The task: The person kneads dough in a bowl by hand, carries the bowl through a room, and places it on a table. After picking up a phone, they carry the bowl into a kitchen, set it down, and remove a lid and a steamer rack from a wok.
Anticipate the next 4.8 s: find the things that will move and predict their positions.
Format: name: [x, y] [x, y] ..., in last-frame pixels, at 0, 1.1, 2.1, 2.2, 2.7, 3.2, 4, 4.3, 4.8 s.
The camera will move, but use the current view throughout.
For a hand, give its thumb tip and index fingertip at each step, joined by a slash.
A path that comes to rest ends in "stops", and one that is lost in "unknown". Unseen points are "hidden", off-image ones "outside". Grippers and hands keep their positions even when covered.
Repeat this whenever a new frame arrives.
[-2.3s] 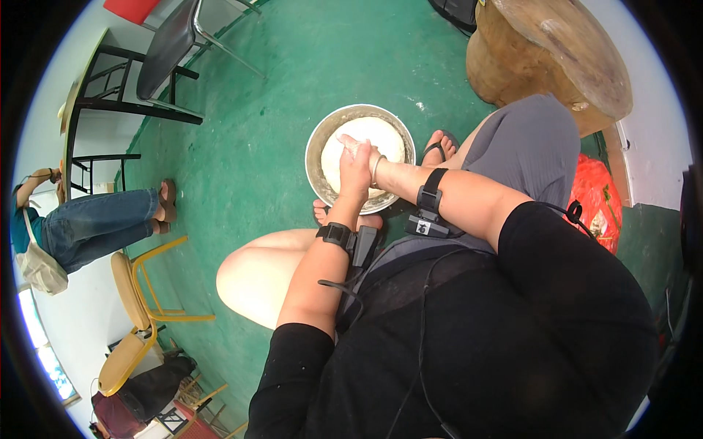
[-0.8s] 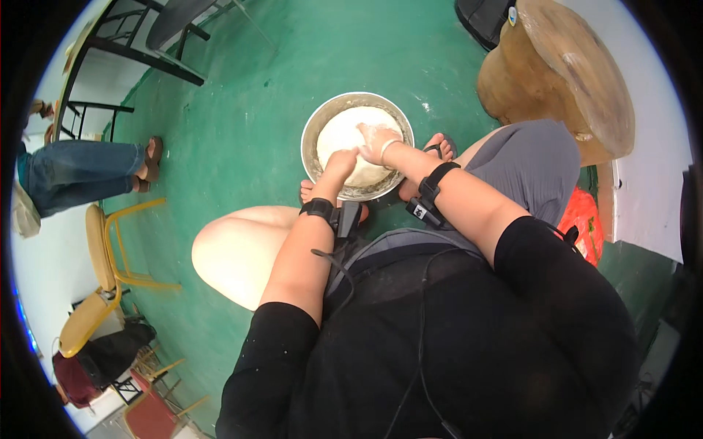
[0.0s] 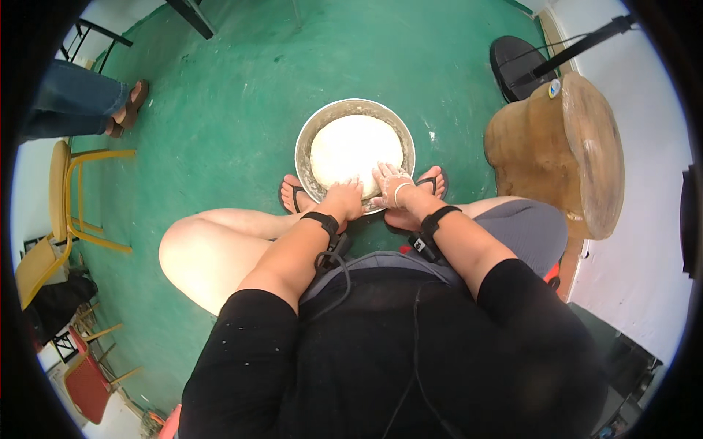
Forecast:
round metal mixing bowl: [355, 156] [355, 156] [355, 156] [355, 156] [355, 156] [381, 175] [371, 192] [382, 189] [516, 169]
ball of white dough: [356, 154] [355, 156] [352, 159] [352, 162] [352, 162] [375, 173] [371, 184] [386, 189] [517, 175]
left hand: [371, 203]/[361, 180] [359, 158]/[337, 134] [340, 168]/[332, 155] [328, 149]/[319, 131] [316, 109]/[305, 82] [365, 123]/[362, 99] [452, 133]/[464, 155] [417, 222]/[430, 233] [110, 86]/[136, 92]
right hand: [374, 198]/[375, 167] [361, 162]/[371, 133] [372, 156]/[373, 143] [380, 133]/[382, 117] [394, 80]/[396, 60] [414, 144]/[424, 132] [419, 174]/[417, 174] [429, 205]/[431, 197] [563, 235]/[549, 230]

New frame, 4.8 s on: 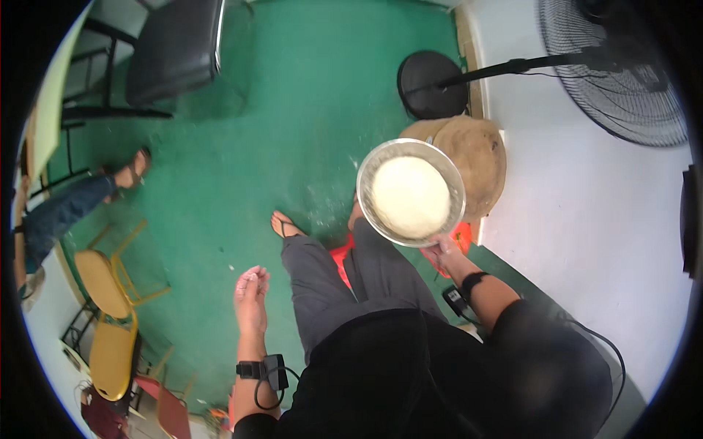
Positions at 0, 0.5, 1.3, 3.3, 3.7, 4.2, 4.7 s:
round metal mixing bowl: [411, 192] [451, 211] [423, 169] [208, 310] [251, 349] [360, 387] [462, 375]
ball of white dough: [411, 196] [449, 218] [425, 176] [207, 313] [250, 351] [356, 391] [463, 381]
right hand: [429, 239]/[425, 232] [451, 247]/[444, 242] [422, 197]/[418, 195] [185, 288]/[184, 284] [226, 347]/[227, 345] [337, 414]/[338, 409] [437, 399]/[438, 393]

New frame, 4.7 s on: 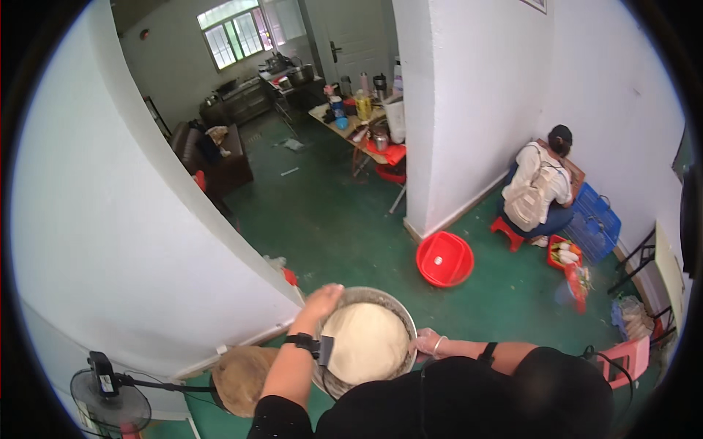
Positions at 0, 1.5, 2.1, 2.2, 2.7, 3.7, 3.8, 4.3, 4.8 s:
round metal mixing bowl: [365, 340] [293, 177] [281, 163] [281, 161] [286, 148] [278, 134] [278, 133] [283, 127] [267, 122]
ball of white dough: [365, 342] [293, 186] [282, 169] [282, 167] [288, 153] [279, 139] [279, 138] [282, 132] [269, 128]
black smartphone: hidden [361, 130] [361, 130] [361, 131] [364, 133] [391, 125] [391, 125] hidden hidden
left hand: [340, 287]/[336, 288] [287, 169]/[277, 173] [277, 150]/[271, 155] [276, 148]/[270, 153] [287, 135]/[283, 139] [282, 122]/[278, 125] [282, 121]/[278, 124] [283, 118]/[278, 123] [269, 121]/[263, 127]
right hand: [408, 349]/[406, 344] [321, 181]/[324, 191] [362, 145]/[375, 143] [363, 144]/[376, 143] [361, 143]/[377, 143] [342, 156]/[351, 160] [331, 163]/[339, 167] [300, 123]/[309, 131] [287, 131]/[285, 134]

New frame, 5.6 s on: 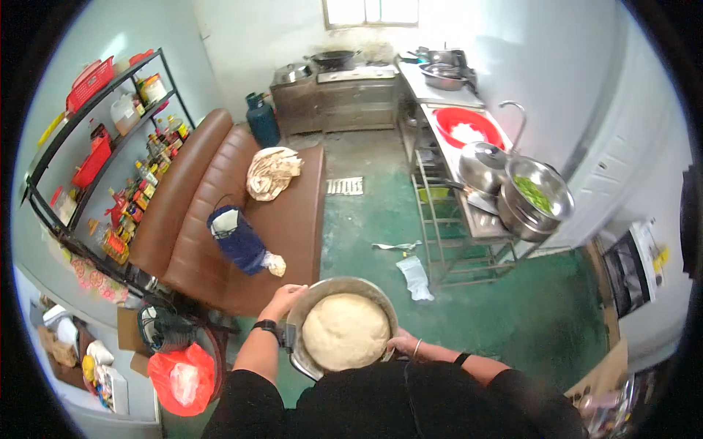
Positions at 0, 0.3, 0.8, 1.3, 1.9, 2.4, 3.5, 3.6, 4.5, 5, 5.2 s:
round metal mixing bowl: [342, 327] [349, 274] [320, 227] [277, 209] [272, 213] stops
ball of white dough: [346, 331] [355, 279] [322, 234] [280, 214] stops
left hand: [310, 290]/[308, 296] [322, 308]/[331, 311] [324, 262]/[324, 263] [288, 235]/[289, 234] [307, 264]/[307, 263] [281, 223]/[282, 224] [295, 129]/[295, 130] [299, 125]/[299, 126] [283, 66]/[292, 70] [285, 28]/[290, 29] [287, 30]/[291, 31]
right hand: [387, 346]/[383, 328] [393, 295]/[390, 284] [422, 239]/[423, 239] [458, 287]/[460, 288] [417, 241]/[418, 244] [421, 226]/[422, 230] [389, 134]/[390, 137] [389, 127]/[390, 129] [334, 66]/[337, 66] [334, 67]/[340, 69] [331, 57]/[336, 62]

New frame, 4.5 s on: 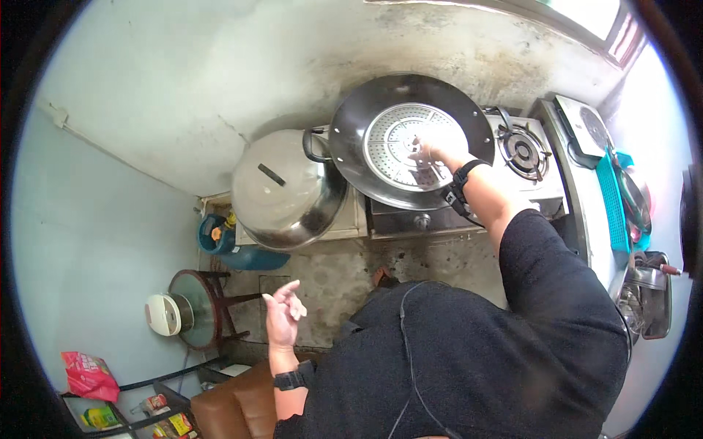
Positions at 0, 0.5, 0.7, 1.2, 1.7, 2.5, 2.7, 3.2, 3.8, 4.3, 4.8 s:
perforated metal steamer rack: [415, 147] [418, 149] [414, 136] [501, 105] [610, 209] [632, 322] [629, 324] [633, 318] stops
black two-handled wok: [411, 142] [411, 142] [411, 142] [411, 142] [411, 142] [411, 142] [411, 142] [411, 142] [412, 149] [532, 277] [520, 435]
left hand: [264, 295]/[299, 285] [173, 395]/[211, 392] [195, 384]/[223, 372] [238, 375]/[228, 380] [589, 294]/[601, 321] [651, 247]/[643, 260] [548, 154]/[525, 141] [279, 140]/[284, 147] [298, 109]/[308, 119] [486, 146]/[483, 156] [589, 329]/[581, 339]
right hand: [414, 158]/[417, 144] [411, 154]/[425, 150] [406, 127]/[419, 139] [507, 97]/[491, 105] [607, 204]/[608, 220] [638, 317]/[638, 318] [648, 320]/[646, 324] [525, 145]/[528, 141] [496, 168]/[499, 171] [569, 325]/[564, 324] outside

